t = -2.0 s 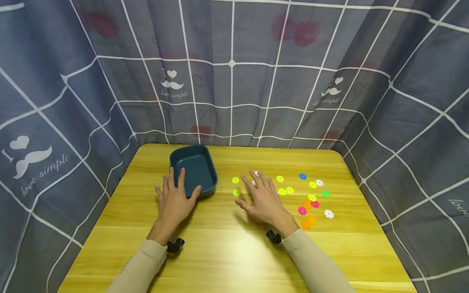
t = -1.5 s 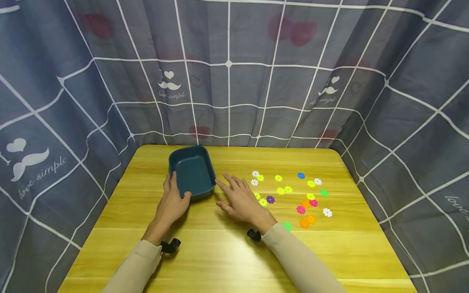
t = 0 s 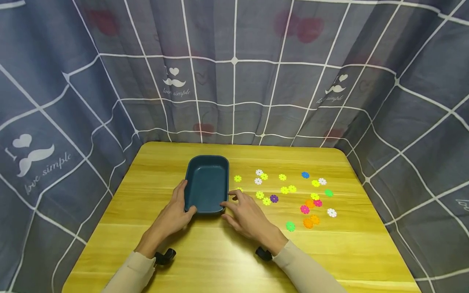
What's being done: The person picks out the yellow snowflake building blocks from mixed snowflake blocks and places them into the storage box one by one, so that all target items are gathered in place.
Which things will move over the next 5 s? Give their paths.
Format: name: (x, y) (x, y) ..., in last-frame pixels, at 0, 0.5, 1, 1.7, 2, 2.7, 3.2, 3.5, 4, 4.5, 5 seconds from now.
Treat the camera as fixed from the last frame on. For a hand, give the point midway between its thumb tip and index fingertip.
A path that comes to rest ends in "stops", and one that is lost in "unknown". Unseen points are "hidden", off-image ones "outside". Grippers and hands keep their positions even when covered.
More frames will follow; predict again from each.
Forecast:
dark teal storage box: (207, 184) (208, 186) (208, 190) (210, 192) stops
left hand: (187, 194) (194, 194) (194, 199) (196, 200) stops
right hand: (218, 212) (219, 215) (221, 218) (228, 209) (235, 193) (236, 178) (235, 181) (235, 181) (235, 182) (236, 181) (235, 176)

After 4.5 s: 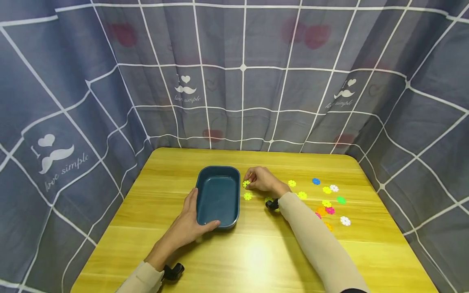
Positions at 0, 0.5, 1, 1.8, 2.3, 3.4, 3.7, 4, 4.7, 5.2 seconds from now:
yellow snowflake block: (246, 184) (244, 180) (239, 171) (222, 185) (213, 195) (205, 217) stops
right hand: (244, 186) (243, 180) (238, 171) (221, 185) (212, 194) (201, 215) (202, 214) (203, 212) (209, 206) (215, 198)

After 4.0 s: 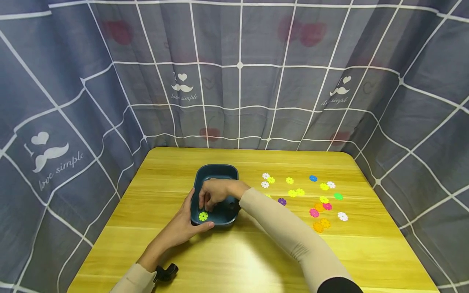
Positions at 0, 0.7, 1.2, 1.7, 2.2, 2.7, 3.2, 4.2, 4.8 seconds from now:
right hand: (201, 210) (207, 204) (213, 196) (220, 191) (231, 188) (241, 184) (243, 194) (243, 198) (244, 198)

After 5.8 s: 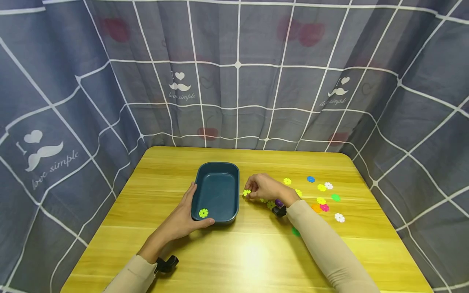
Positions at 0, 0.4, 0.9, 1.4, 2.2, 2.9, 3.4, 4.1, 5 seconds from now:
yellow snowflake block: (246, 193) (246, 188) (244, 183) (240, 181) (230, 181) (219, 185) (209, 189) (205, 198) (203, 203)
right hand: (246, 196) (247, 190) (245, 185) (240, 183) (227, 185) (216, 189) (206, 194) (202, 202) (200, 203)

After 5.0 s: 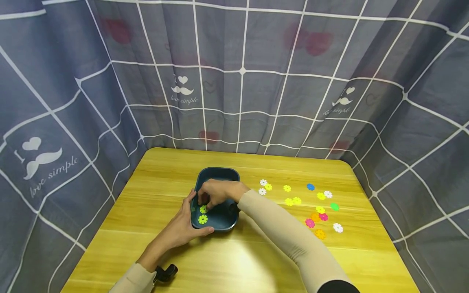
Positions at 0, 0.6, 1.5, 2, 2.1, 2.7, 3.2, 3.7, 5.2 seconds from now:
right hand: (200, 209) (202, 211) (211, 202) (221, 196) (223, 195) (245, 192) (257, 199) (260, 209) (262, 209)

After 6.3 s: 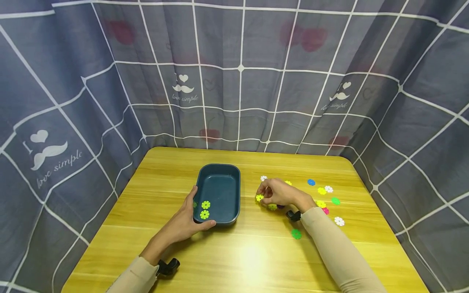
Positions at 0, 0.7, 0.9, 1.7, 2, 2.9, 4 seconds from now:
yellow snowflake block: (259, 197) (255, 191) (253, 190) (246, 186) (243, 185) (234, 184) (221, 185)
right hand: (258, 201) (254, 195) (252, 193) (245, 189) (242, 187) (233, 186) (219, 187)

